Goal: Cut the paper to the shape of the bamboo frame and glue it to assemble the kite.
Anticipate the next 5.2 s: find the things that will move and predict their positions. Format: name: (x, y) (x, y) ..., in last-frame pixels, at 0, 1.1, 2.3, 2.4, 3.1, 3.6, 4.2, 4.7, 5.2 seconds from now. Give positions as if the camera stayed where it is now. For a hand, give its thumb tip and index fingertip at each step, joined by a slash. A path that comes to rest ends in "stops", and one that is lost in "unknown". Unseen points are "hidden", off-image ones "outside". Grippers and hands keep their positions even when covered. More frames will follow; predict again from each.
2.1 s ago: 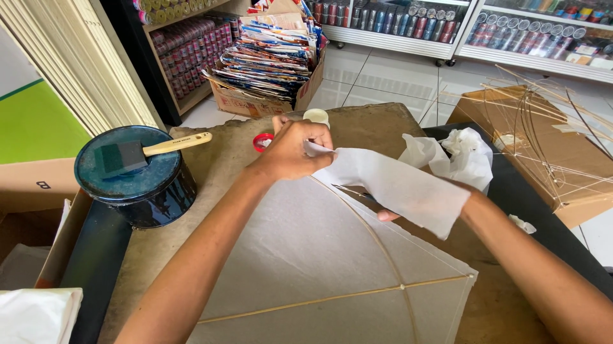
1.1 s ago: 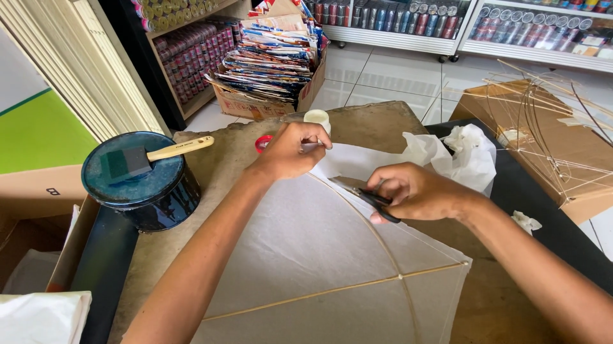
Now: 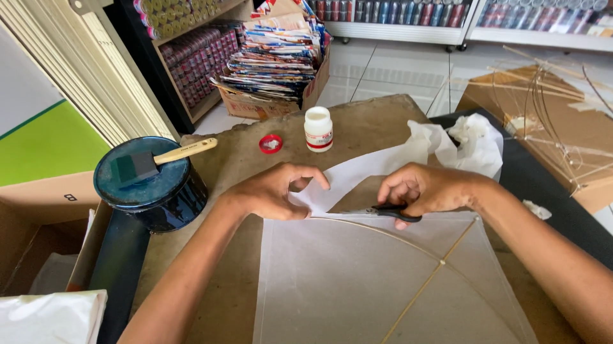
black-handled scissors: (381, 211) (345, 226) (342, 224) (342, 223) (341, 222) (335, 223) stops
white paper kite with bamboo frame: (383, 285) (379, 320) (376, 309) (376, 309) (376, 305) stops
white paper offcut strip: (352, 174) (345, 182) (340, 182) (340, 181) (338, 181) (334, 181) (333, 178) (330, 180) (321, 188)
left hand: (306, 214)/(326, 193) (319, 213)/(328, 211) (324, 213)/(330, 208) (323, 213)/(328, 206) (324, 213)/(329, 205) (327, 214)/(330, 206) (326, 217)/(330, 208) (328, 219)/(332, 209) (300, 215)/(311, 203)
right hand: (394, 228)/(380, 211) (356, 247)/(354, 227) (353, 250)/(352, 225) (355, 248)/(354, 223) (351, 247)/(348, 222) (349, 246)/(345, 221) (345, 244)/(340, 221) stops

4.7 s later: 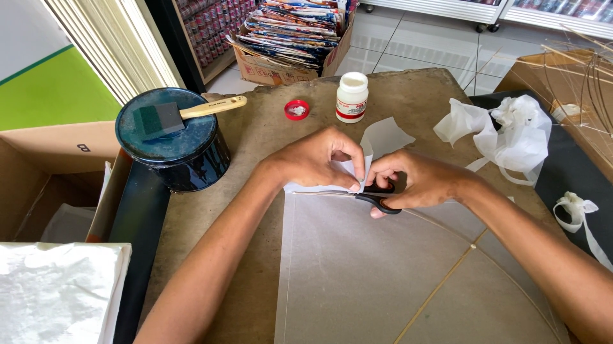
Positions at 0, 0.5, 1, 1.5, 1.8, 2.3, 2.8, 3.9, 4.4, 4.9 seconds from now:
black-handled scissors: (363, 197) (365, 193) (358, 192) (355, 192) (354, 191) (348, 192) (344, 191) (333, 190) (329, 190) (326, 188)
white paper offcut strip: (371, 150) (360, 159) (355, 162) (352, 161) (353, 161) (350, 161) stops
left hand: (364, 191)/(370, 181) (334, 185)/(347, 173) stops
right hand: (374, 218)/(370, 196) (373, 216)/(369, 195) (368, 214)/(377, 197) (366, 212)/(379, 194) (361, 213)/(376, 194) (357, 213)/(373, 194) (355, 214)/(370, 191) (345, 217)/(359, 198) (342, 213)/(352, 194) (338, 212)/(345, 190)

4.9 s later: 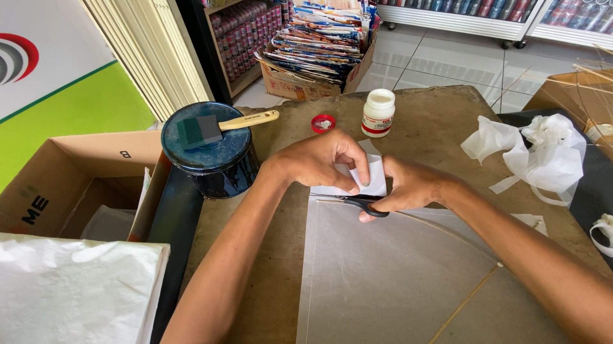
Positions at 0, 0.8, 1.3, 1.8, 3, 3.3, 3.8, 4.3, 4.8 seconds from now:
black-handled scissors: (351, 200) (343, 198) (340, 198) (338, 198) (459, 178) (475, 178) (503, 170) (558, 170) (588, 160)
white paper kite with bamboo frame: (431, 290) (428, 287) (427, 286) (447, 282) stops
white paper offcut strip: (373, 173) (370, 172) (370, 171) (368, 171) (380, 162) (387, 166) (364, 152) (475, 147) (544, 149)
crumpled white paper scrap: (521, 154) (521, 154) (521, 154) (521, 154) (521, 154) (521, 154) (521, 154) (521, 154) (513, 174)
left hand: (361, 196)/(375, 185) (361, 194)/(375, 182) (360, 192)/(373, 182) (360, 191)/(372, 182) (382, 189)/(371, 164) (404, 176)/(396, 167) (399, 163)/(391, 149) (473, 157)/(475, 150) (552, 161)/(544, 139)
right hand: (363, 224)/(371, 202) (357, 221)/(354, 192) (347, 221)/(343, 186) (347, 217)/(340, 183) (465, 212)/(459, 183) (485, 213)/(478, 185) (512, 205)/(506, 182) (561, 204)/(557, 190) (571, 174)/(585, 174)

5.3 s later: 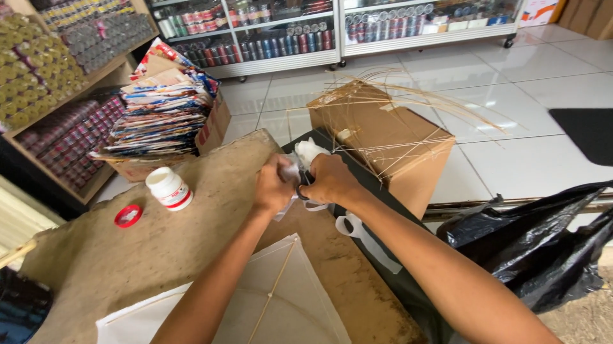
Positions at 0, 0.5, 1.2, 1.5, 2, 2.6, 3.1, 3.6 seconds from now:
black-handled scissors: (305, 177) (310, 173) (311, 180) (311, 179) (311, 181) (309, 185) (293, 179) (284, 195)
white paper kite with bamboo frame: (239, 315) (239, 315) (239, 315) (239, 315) (239, 315) (239, 315) (239, 315) outside
white paper offcut strip: (288, 174) (296, 172) (296, 175) (294, 175) (294, 166) (285, 179) (269, 179) (269, 179)
crumpled white paper scrap: (295, 191) (304, 186) (302, 189) (300, 189) (298, 184) (290, 186) (273, 187) (273, 187)
left hand: (294, 179)/(290, 168) (304, 182)/(307, 176) (306, 175)/(306, 171) (307, 174)/(309, 170) (302, 175)/(297, 159) (285, 194)/(285, 175) (282, 244)/(280, 232) (293, 244)/(289, 238)
right hand: (302, 190)/(315, 188) (306, 188)/(317, 186) (312, 192)/(318, 190) (310, 191)/(317, 191) (308, 194)/(316, 191) (308, 198)/(315, 189) (292, 199)/(303, 179) (292, 214)/(292, 197)

